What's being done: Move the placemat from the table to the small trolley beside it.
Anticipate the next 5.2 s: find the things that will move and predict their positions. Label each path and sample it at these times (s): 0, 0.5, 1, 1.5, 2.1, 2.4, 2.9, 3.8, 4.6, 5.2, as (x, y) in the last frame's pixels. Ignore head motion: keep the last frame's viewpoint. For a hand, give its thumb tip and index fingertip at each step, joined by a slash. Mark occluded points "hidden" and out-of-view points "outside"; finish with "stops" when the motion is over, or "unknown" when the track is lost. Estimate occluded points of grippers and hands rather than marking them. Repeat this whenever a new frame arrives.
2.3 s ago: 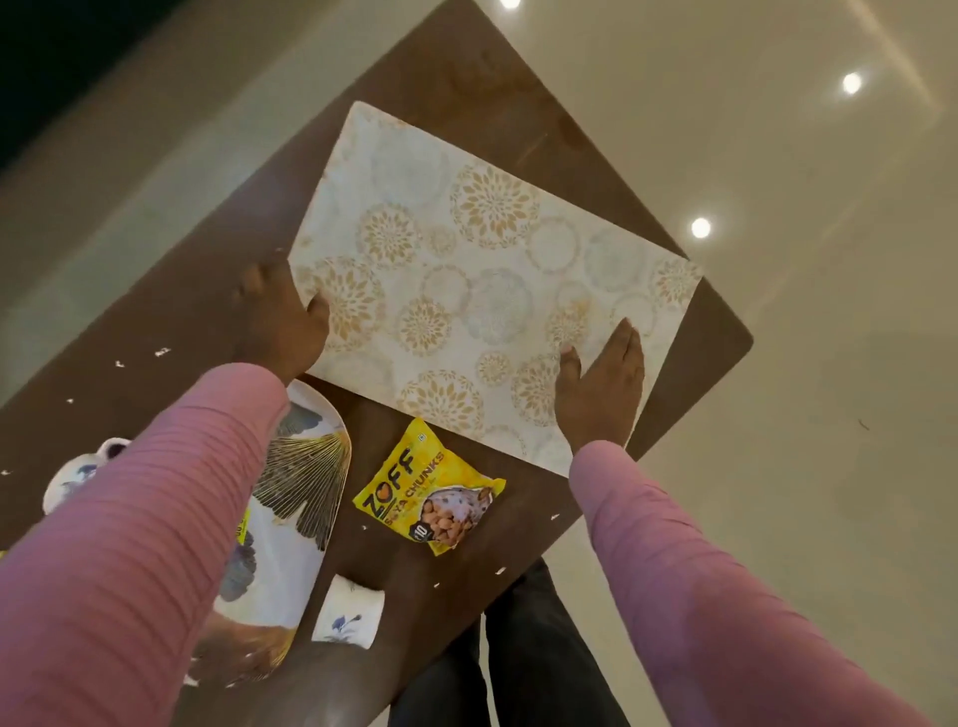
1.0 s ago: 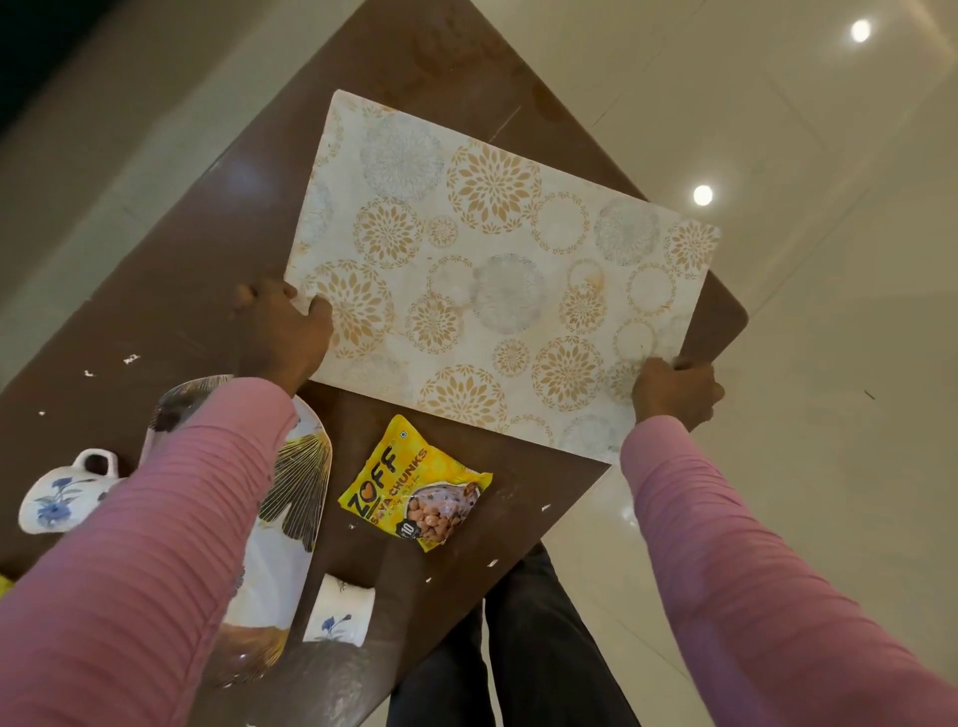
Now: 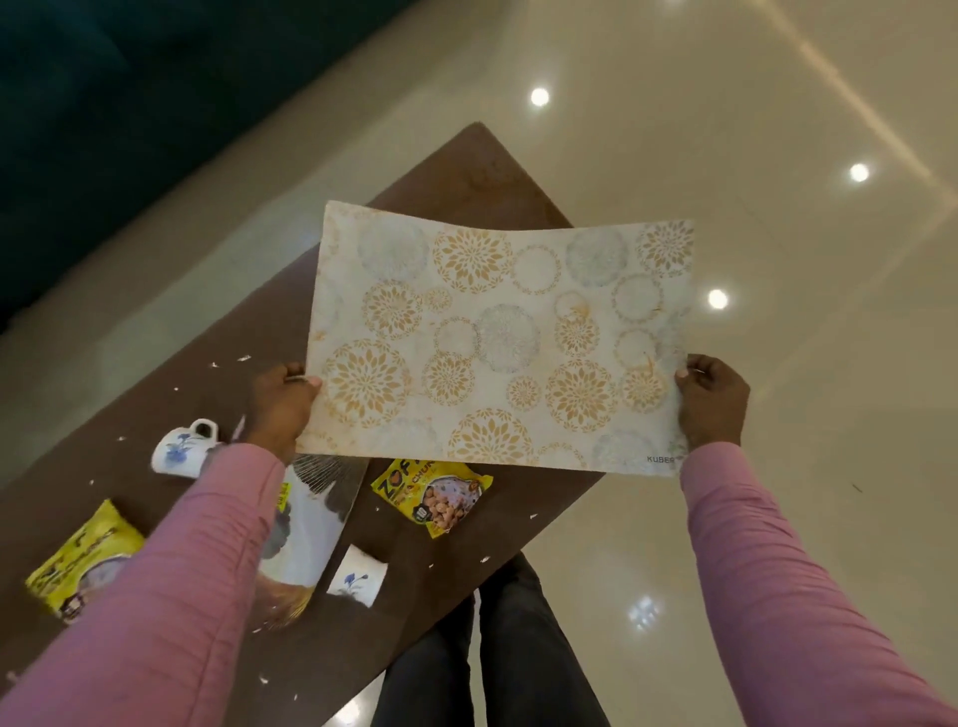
white placemat with gold floral pattern: (501, 342) (384, 446) (228, 641) outside outside outside outside outside outside outside
left hand: (316, 379)/(315, 365) (130, 600)/(133, 569) outside outside outside outside outside outside outside outside
right hand: (684, 375)/(681, 362) (634, 399)/(632, 387) (555, 527)/(558, 491) (469, 719)/(467, 685) outside outside outside outside outside outside

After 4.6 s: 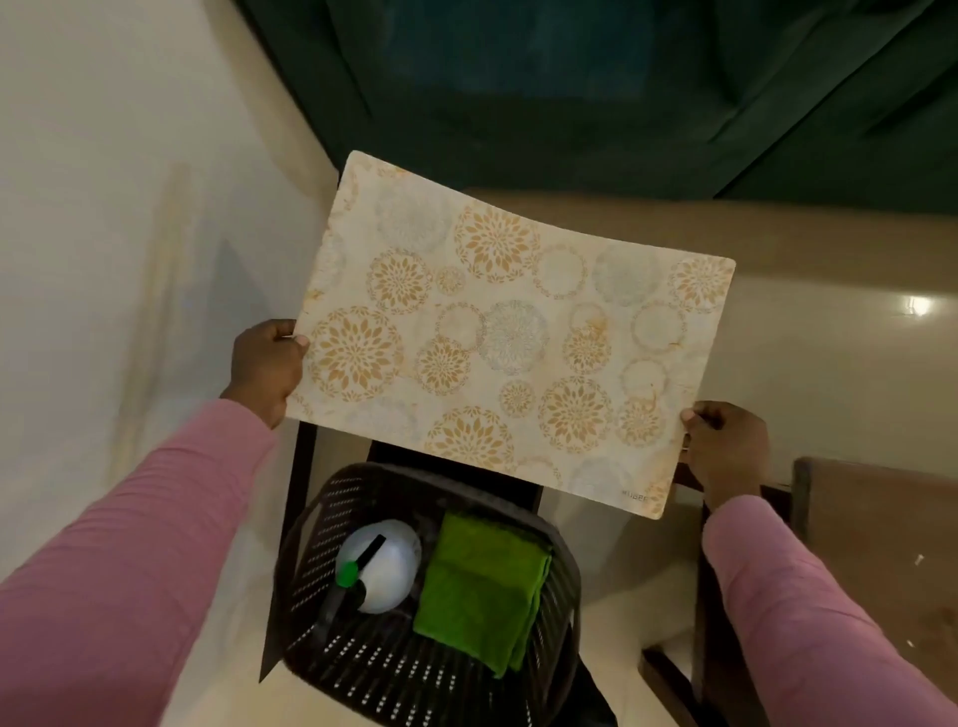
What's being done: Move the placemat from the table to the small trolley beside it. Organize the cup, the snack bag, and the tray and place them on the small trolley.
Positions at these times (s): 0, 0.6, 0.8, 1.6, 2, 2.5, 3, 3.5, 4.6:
white placemat with gold floral pattern: (506, 339) (486, 371) stops
left hand: (300, 337)/(309, 326) (306, 377)/(309, 373) (311, 377)/(308, 373) (360, 509)/(339, 434) outside outside unknown
right hand: (686, 413)/(683, 410) (649, 443)/(645, 444) (647, 439)/(645, 438) (569, 526)/(622, 470) outside outside unknown

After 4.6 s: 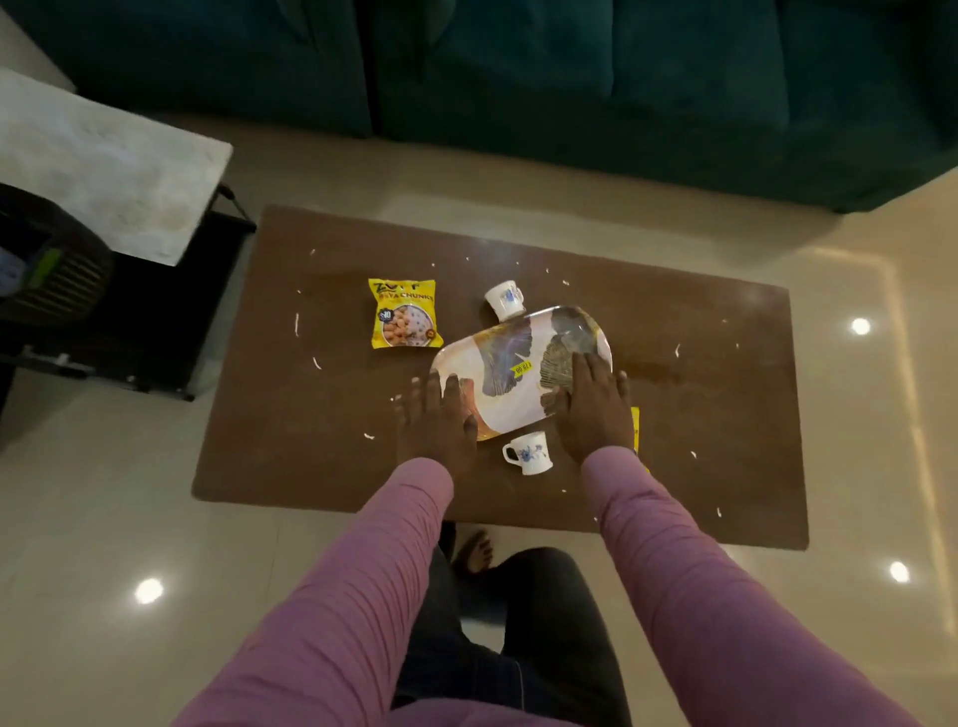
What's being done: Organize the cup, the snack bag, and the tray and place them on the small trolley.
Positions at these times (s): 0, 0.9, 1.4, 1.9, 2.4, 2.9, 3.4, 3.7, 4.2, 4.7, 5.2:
white cup with blue flowers: (530, 453) (530, 453) (530, 453) (531, 450) (533, 455) (547, 393) stops
white cup with blue flowers: (506, 300) (506, 300) (506, 300) (505, 293) (515, 295) (547, 323) (542, 334) stops
yellow ZOFF snack bag: (635, 429) (635, 429) (635, 429) (635, 429) (635, 429) (635, 429) (635, 429) (635, 429) (608, 441) (625, 450) (628, 394)
yellow ZOFF snack bag: (404, 313) (404, 313) (404, 313) (404, 313) (404, 313) (404, 313) (404, 313) (404, 313) (403, 309) (398, 312) (484, 366)
left hand: (470, 415)/(450, 371) (434, 372)/(430, 370) (453, 368)/(444, 369) (545, 453)/(513, 438) (551, 465)/(536, 458) (541, 417)/(547, 383) (543, 416)/(547, 376) (555, 421)/(544, 366) (413, 336)/(385, 323) (390, 304)/(384, 309) (467, 367)/(472, 363)
right hand: (564, 385)/(580, 351) (615, 358)/(616, 365) (616, 353)/(625, 358) (507, 296)/(514, 268) (512, 311)/(519, 298) (539, 340)/(550, 305) (535, 348)/(548, 320) (538, 352)/(557, 309) (616, 426)/(627, 425) (638, 435)/(638, 439) (646, 378)/(644, 384)

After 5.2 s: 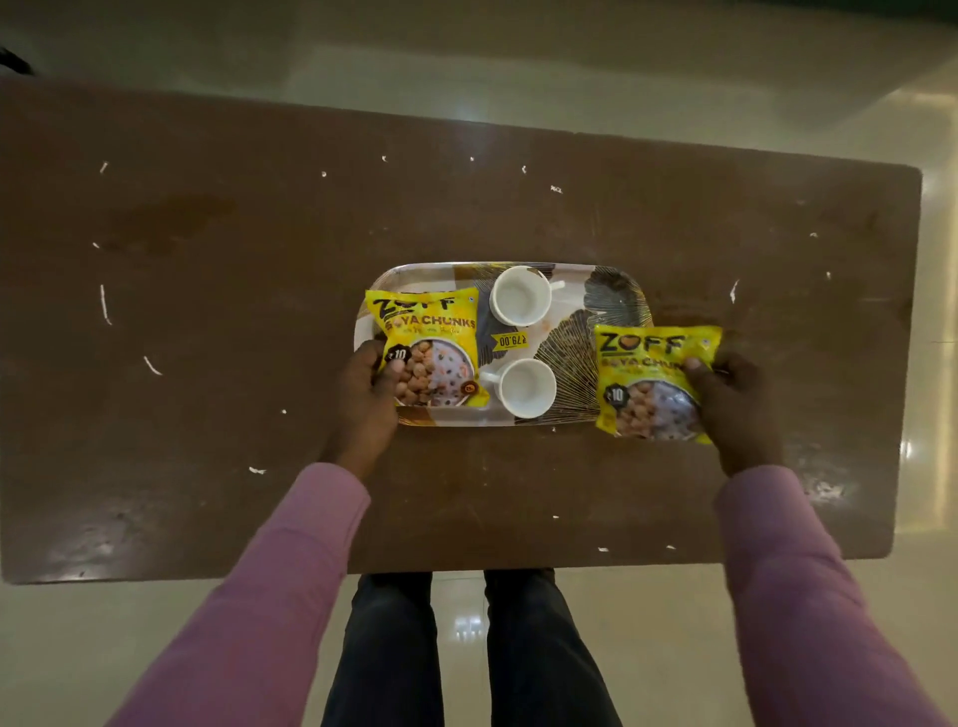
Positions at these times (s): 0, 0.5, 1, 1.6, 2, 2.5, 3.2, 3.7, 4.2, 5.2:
leaf-patterned serving tray: (506, 343) (506, 343) (503, 343) (475, 394) (440, 469) (309, 634) outside outside outside outside
white cup with blue flowers: (525, 388) (525, 388) (525, 388) (483, 455) (437, 553) outside outside outside outside outside
white cup with blue flowers: (521, 297) (521, 297) (521, 297) (487, 350) (446, 433) (260, 651) outside outside outside outside
yellow ZOFF snack bag: (656, 382) (587, 350) (586, 351) (566, 418) (559, 503) (486, 663) outside outside outside outside
yellow ZOFF snack bag: (427, 346) (428, 348) (427, 351) (378, 393) (304, 465) (112, 646) outside outside outside outside
left hand: (392, 360)/(401, 352) (407, 357)/(393, 354) (359, 348)/(360, 344) (288, 405)/(295, 381) (187, 478)/(193, 433) outside outside outside outside outside
right hand: (688, 360)/(684, 367) (630, 329)/(646, 322) (653, 336)/(646, 342) (636, 443)/(636, 426) (643, 559)/(647, 532) outside/(589, 696) outside outside outside outside

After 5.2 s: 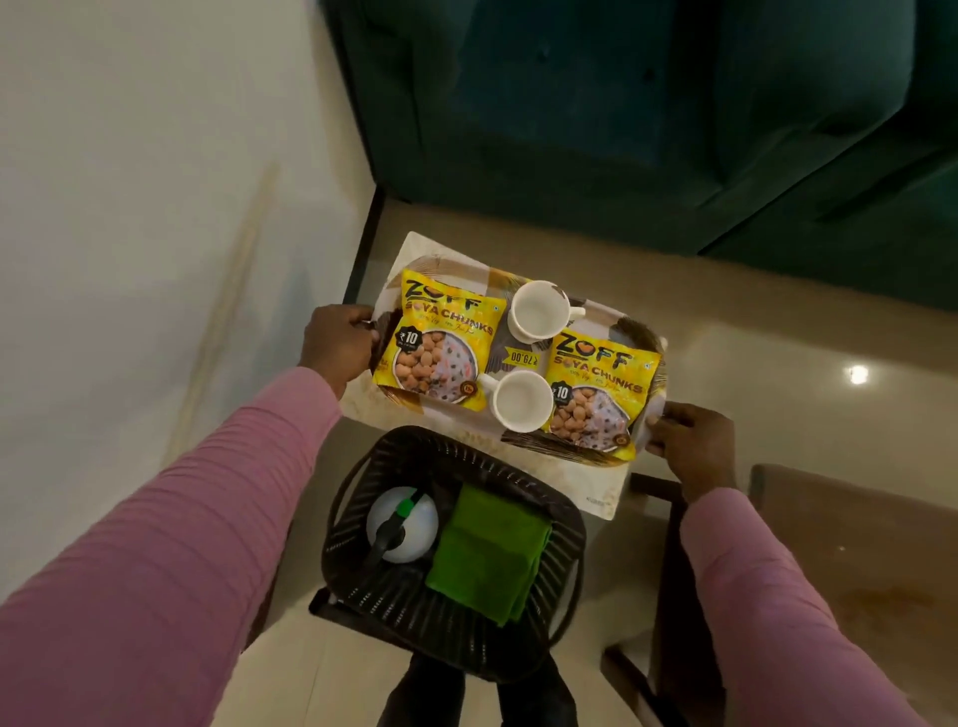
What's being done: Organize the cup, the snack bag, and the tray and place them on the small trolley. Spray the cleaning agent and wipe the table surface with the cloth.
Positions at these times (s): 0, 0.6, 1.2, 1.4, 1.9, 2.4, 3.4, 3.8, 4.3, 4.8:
leaf-patterned serving tray: (518, 361) (506, 389) (503, 395) (503, 394) (507, 384) stops
white cup with blue flowers: (521, 400) (508, 423) stops
white cup with blue flowers: (539, 312) (523, 350) (521, 358) stops
yellow ZOFF snack bag: (599, 394) (571, 416) (565, 424) stops
yellow ZOFF snack bag: (440, 340) (443, 371) (443, 375) (450, 370) stops
white spray bottle with black and green nozzle: (400, 525) (400, 525) (400, 525) (400, 525) (400, 525) (407, 526) (436, 556) (604, 724) outside outside
green cloth: (489, 552) (489, 552) (489, 552) (489, 552) (489, 552) (480, 570) (538, 560) (782, 706) outside outside
left hand: (368, 339)/(377, 321) (385, 371)/(385, 351) (387, 371)/(386, 352) (395, 371)/(388, 352) (334, 503)/(347, 477) (388, 572)/(406, 483) (450, 543)/(436, 498) outside/(655, 687) outside outside
right hand: (649, 424)/(649, 410) (613, 440)/(618, 431) (606, 447)/(613, 439) (609, 441)/(625, 434) (492, 521)/(487, 507) (455, 542)/(431, 501) (555, 565)/(553, 537) (807, 717)/(796, 697) outside outside

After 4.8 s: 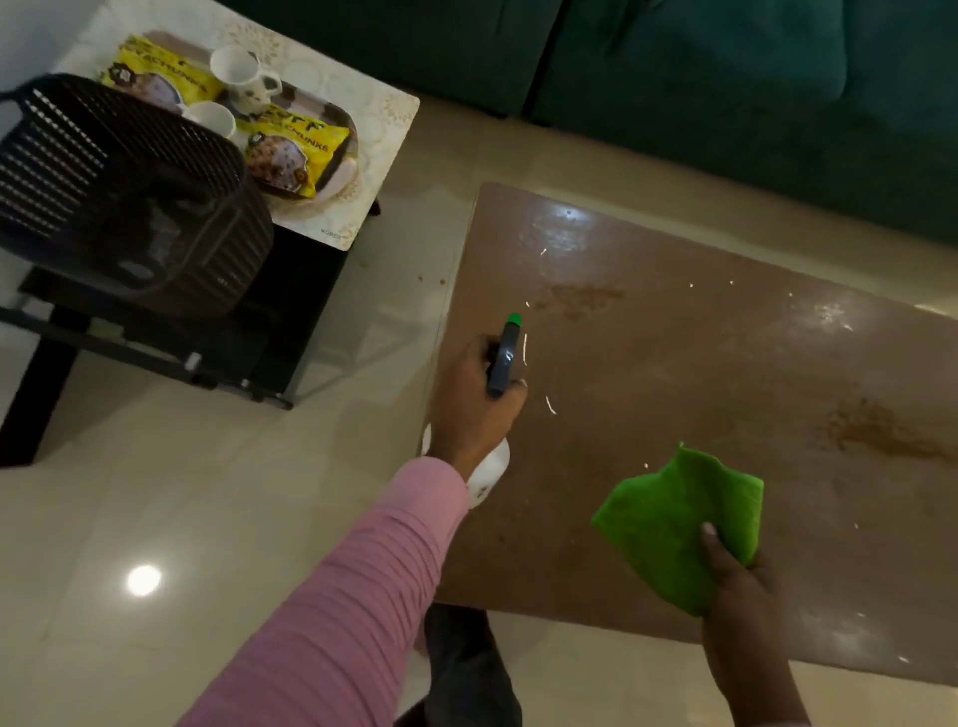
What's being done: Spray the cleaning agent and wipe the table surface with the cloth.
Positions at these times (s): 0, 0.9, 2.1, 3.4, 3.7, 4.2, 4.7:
white spray bottle with black and green nozzle: (479, 438) (507, 403) (507, 447) (484, 503) (491, 503) (495, 503) (493, 606)
green cloth: (684, 525) (702, 368) (597, 261) (537, 243) (515, 233) (511, 260) (528, 295)
left hand: (523, 376)/(519, 355) (550, 307)/(543, 321) (557, 364)/(547, 371) (525, 428)/(517, 419) (534, 440)/(523, 429) (531, 449)/(529, 449) (525, 555)/(515, 545)
right hand: (704, 523)/(688, 508) (730, 344)/(715, 348) (598, 287)/(598, 275) (547, 274)/(528, 238) (503, 261)/(490, 222) (499, 292)/(482, 255) (524, 323)/(508, 284)

